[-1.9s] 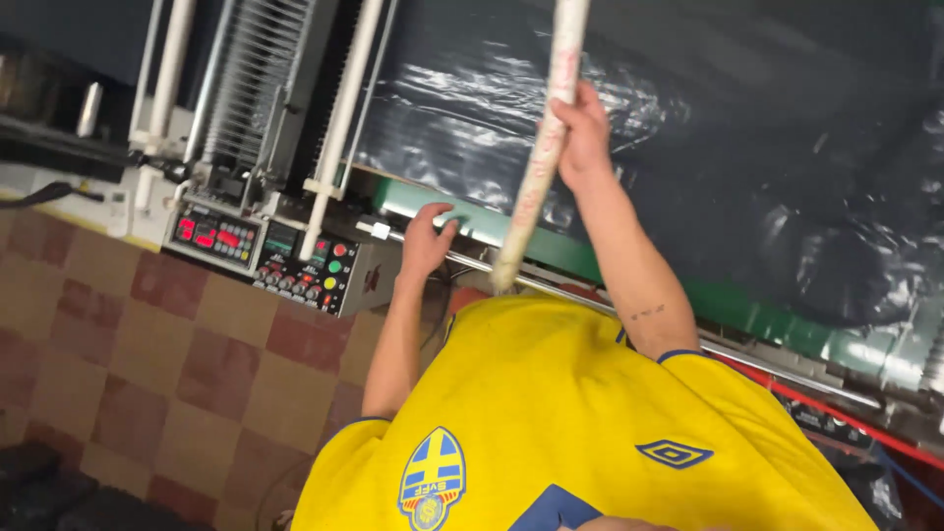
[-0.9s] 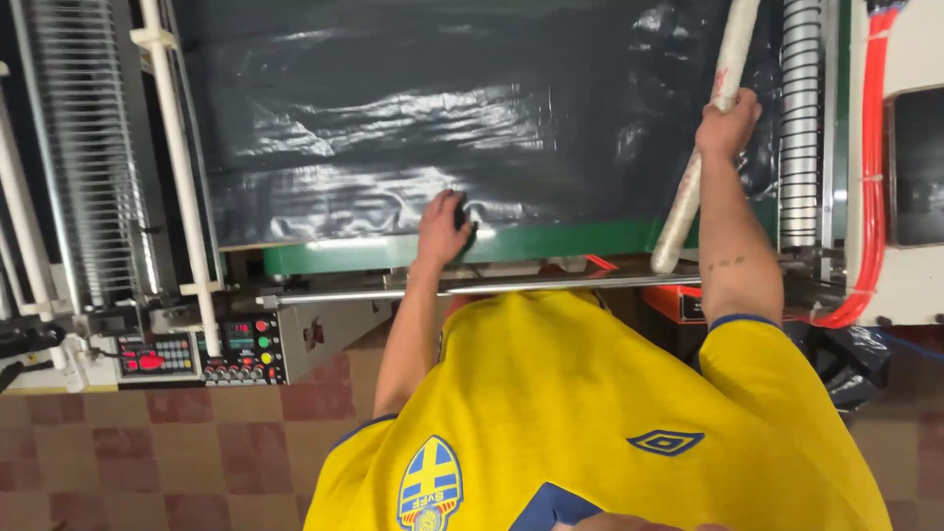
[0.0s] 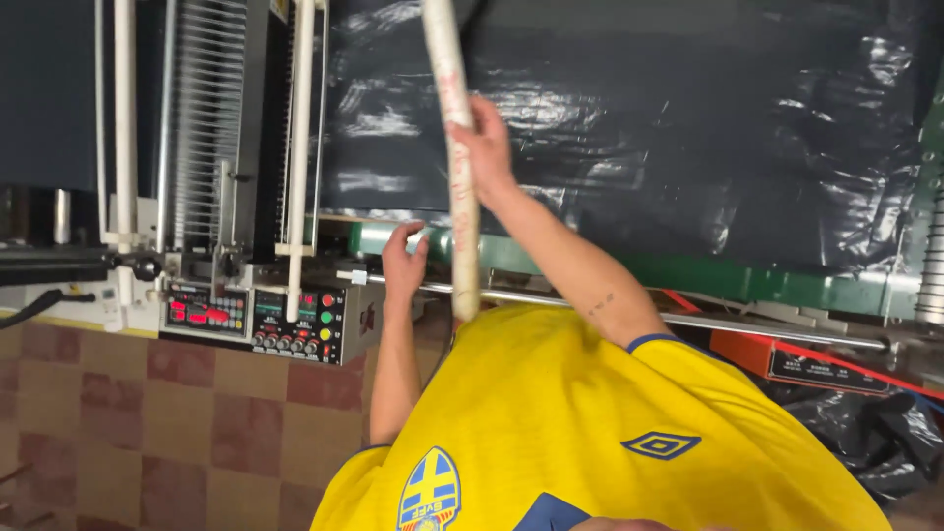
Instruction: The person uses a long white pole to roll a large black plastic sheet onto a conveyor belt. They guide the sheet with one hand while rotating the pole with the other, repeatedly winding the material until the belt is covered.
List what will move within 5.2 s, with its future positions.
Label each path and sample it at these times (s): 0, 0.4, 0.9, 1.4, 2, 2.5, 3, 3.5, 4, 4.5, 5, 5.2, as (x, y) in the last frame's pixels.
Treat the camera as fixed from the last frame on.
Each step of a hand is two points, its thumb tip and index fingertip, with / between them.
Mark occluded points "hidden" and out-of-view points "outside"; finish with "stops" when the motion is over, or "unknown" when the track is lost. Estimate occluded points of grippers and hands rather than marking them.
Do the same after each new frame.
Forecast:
long white pole: (451, 91) (675, 91) (898, 128) (680, 69) (509, 90) (888, 165) (755, 112) (488, 118) (813, 136) (693, 167) (610, 167) (585, 167)
black plastic sheet: (619, 118) (638, 117) (644, 112) (606, 130) (630, 122) (636, 111) (648, 126) (609, 132) (676, 120) outside outside outside
left hand: (423, 237)/(422, 225) (496, 233)/(495, 223) (619, 243)/(624, 215) (530, 251)/(536, 236) (451, 243)/(451, 232) (579, 237)/(583, 226) (539, 231)/(543, 219) (435, 247)/(432, 236) (545, 265)/(549, 259) (594, 263)/(599, 254) (520, 279)/(522, 267) (488, 270)/(490, 260)
right hand: (449, 127)/(463, 100) (650, 132)/(679, 115) (866, 153)/(913, 132) (666, 126)/(702, 87) (505, 129)/(523, 102) (871, 191)/(892, 178) (725, 143)/(768, 122) (485, 162)/(505, 119) (788, 160)/(819, 138) (676, 208)/(698, 181) (600, 205)/(617, 188) (574, 205)/(588, 195)

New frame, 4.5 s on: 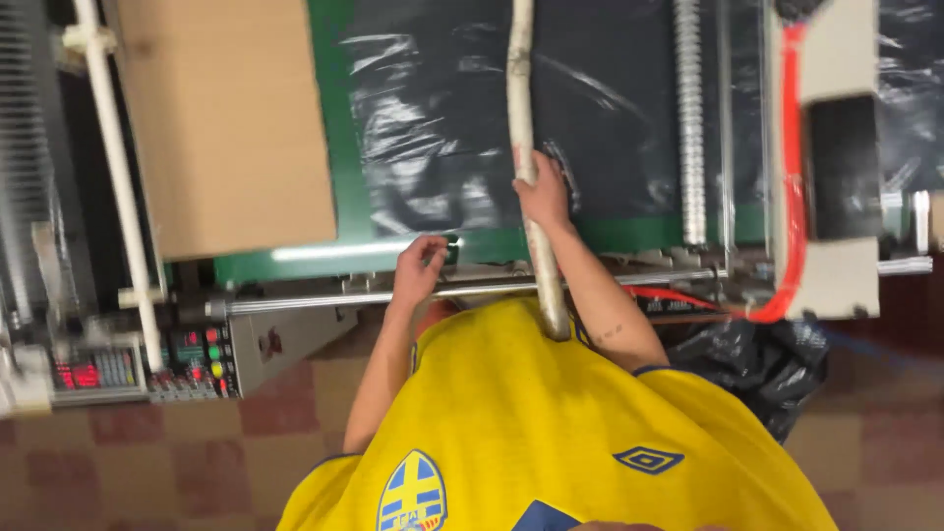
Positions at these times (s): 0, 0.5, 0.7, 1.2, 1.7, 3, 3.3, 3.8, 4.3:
long white pole: (521, 140) (448, 153) (415, 159) (265, 92) (574, 81) (442, 157) (560, 132) (489, 129) (592, 64)
black plastic sheet: (619, 103) (466, 190) (466, 190) hidden hidden hidden hidden hidden hidden
black plastic sheet: hidden hidden hidden (209, 115) (362, 82) (315, 120) (351, 110) (394, 147) (427, 101)
left hand: (443, 251)/(445, 241) (379, 280)/(379, 268) (348, 277)/(349, 267) (316, 263)/(312, 255) (422, 238)/(425, 232) (497, 214)/(504, 198) (567, 185)/(575, 173) (556, 251)/(554, 238) (521, 313)/(520, 282)
right hand: (515, 182)/(530, 152) (446, 192)/(463, 172) (412, 199)/(429, 186) (286, 142)/(287, 117) (566, 105)/(579, 101) (457, 264)/(479, 234) (555, 281)/(582, 257) (500, 199)/(502, 153) (585, 91)/(596, 80)

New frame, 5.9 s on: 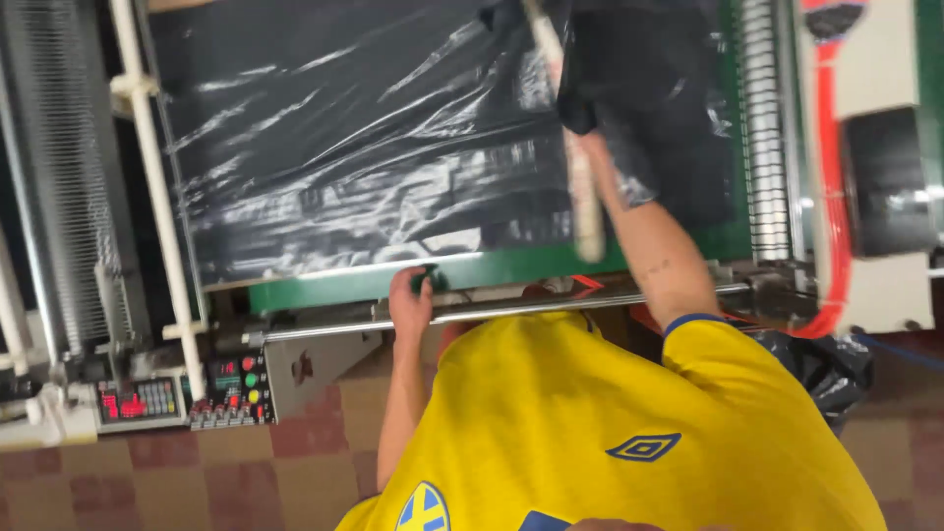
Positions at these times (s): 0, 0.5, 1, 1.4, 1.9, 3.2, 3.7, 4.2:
long white pole: (563, 86) (668, 73) (439, 111) (322, 137) (688, 106) (444, 124) (709, 99) (741, 469)
black plastic sheet: (443, 125) (452, 123) (424, 151) (444, 150) (451, 144) (440, 143) (480, 146) (447, 160)
left hand: (424, 278)/(423, 268) (480, 245)/(477, 227) (455, 271)/(462, 240) (341, 288)/(337, 278) (457, 261)/(457, 247) (340, 279)/(341, 273) (497, 264)/(496, 238) (481, 264)/(489, 250)
right hand: (561, 103)/(576, 81) (649, 111)/(673, 99) (443, 154)/(460, 122) (338, 176)/(346, 145) (675, 127)/(689, 124) (428, 149)/(442, 133) (691, 137)/(711, 124) (691, 437)/(724, 463)

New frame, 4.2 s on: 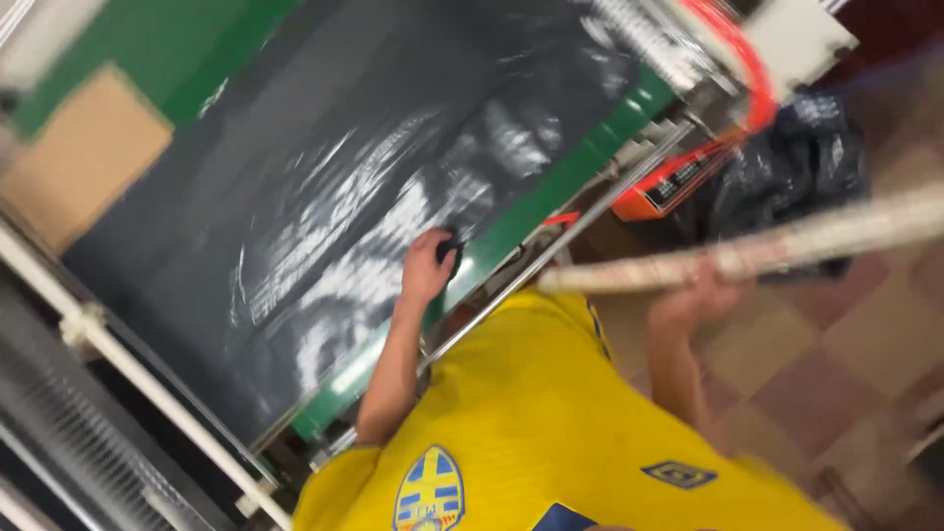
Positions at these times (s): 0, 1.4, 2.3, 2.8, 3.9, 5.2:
long white pole: (767, 251) (425, 86) (316, 208) (536, 20) (240, 299) (242, 286)
black plastic sheet: (354, 184) (328, 209) (337, 212) (333, 209) (323, 264) (323, 264)
left hand: (450, 254)/(448, 238) (462, 284)/(441, 259) (373, 359)/(367, 352) (454, 277)/(451, 268) (394, 376)/(387, 370) (385, 377)/(370, 369)
right hand: (709, 257)/(752, 258) (439, 120)/(440, 83) (343, 226)/(337, 208) (544, 53)/(552, 28) (271, 312)/(263, 286) (277, 318)/(273, 280)

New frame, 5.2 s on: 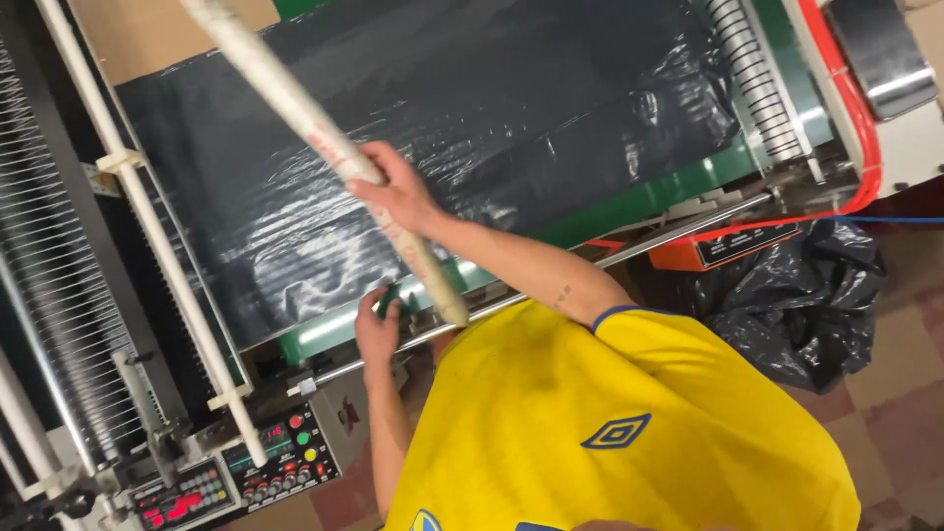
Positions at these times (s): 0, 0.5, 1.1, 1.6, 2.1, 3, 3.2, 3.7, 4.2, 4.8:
long white pole: (327, 142) (490, 98) (623, 27) (371, 140) (409, 114) (495, 77) (425, 129) (365, 144) (569, 91) (503, 123)
black plastic sheet: (435, 155) (454, 130) (474, 121) (446, 165) (470, 122) (460, 133) (447, 157) (439, 141) (483, 121) (616, 62)
left hand: (396, 302)/(384, 290) (413, 284)/(407, 275) (518, 239)/(508, 216) (415, 293)/(409, 279) (417, 294)/(410, 285) (475, 256)/(469, 238) (419, 283)/(412, 270) (374, 308)/(371, 299) (471, 257)/(466, 246) (441, 277)/(435, 266)
right hand: (346, 186)/(354, 151) (488, 116)/(498, 112) (610, 62)/(631, 46) (388, 185)/(399, 150) (431, 157)/(442, 133) (500, 128)/(520, 89) (434, 175)/(449, 139) (390, 179)/(391, 145) (560, 118)/(576, 99) (509, 161)/(519, 135)

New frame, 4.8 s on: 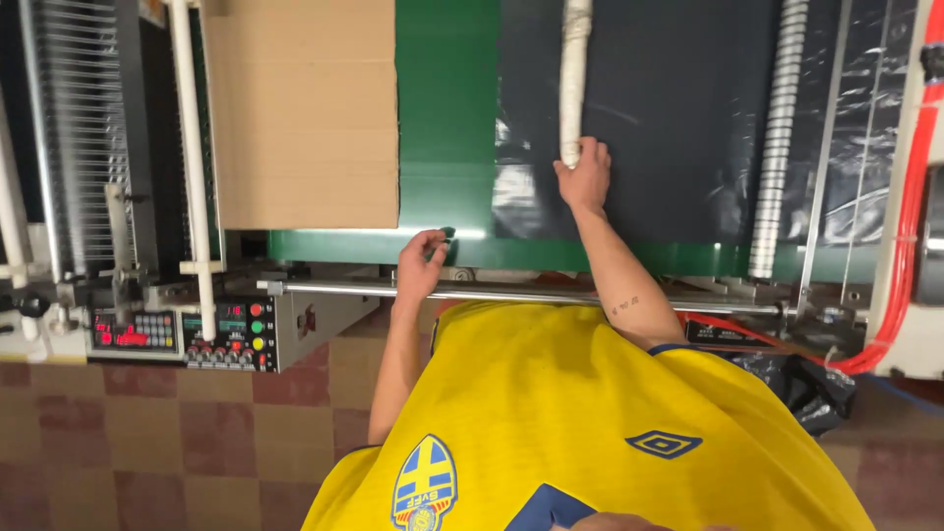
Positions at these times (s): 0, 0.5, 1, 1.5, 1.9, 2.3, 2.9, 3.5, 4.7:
long white pole: (571, 125) (475, 124) (287, 83) (667, 83) (767, 93) (745, 126) (913, 193) (849, 161) (690, 117)
black plastic sheet: (708, 118) outside outside outside outside outside outside outside hidden
black plastic sheet: hidden hidden (341, 68) (473, 77) (523, 79) (437, 103) (463, 121) (487, 139) (464, 144)
left hand: (446, 246)/(445, 234) (386, 228)/(387, 217) (349, 229)/(346, 220) (448, 213)/(446, 207) (559, 227)/(567, 193) (598, 210)/(609, 192) (691, 228)/(703, 184) (692, 221)/(694, 215) (651, 263)/(669, 235)
right hand: (560, 164)/(581, 144) (476, 164)/(493, 138) (304, 148)/(312, 104) (655, 124)/(668, 117) (748, 131)/(775, 121) (721, 179)/(771, 155) (783, 316)/(849, 308) (778, 287)/(841, 271) (691, 155)/(709, 131)

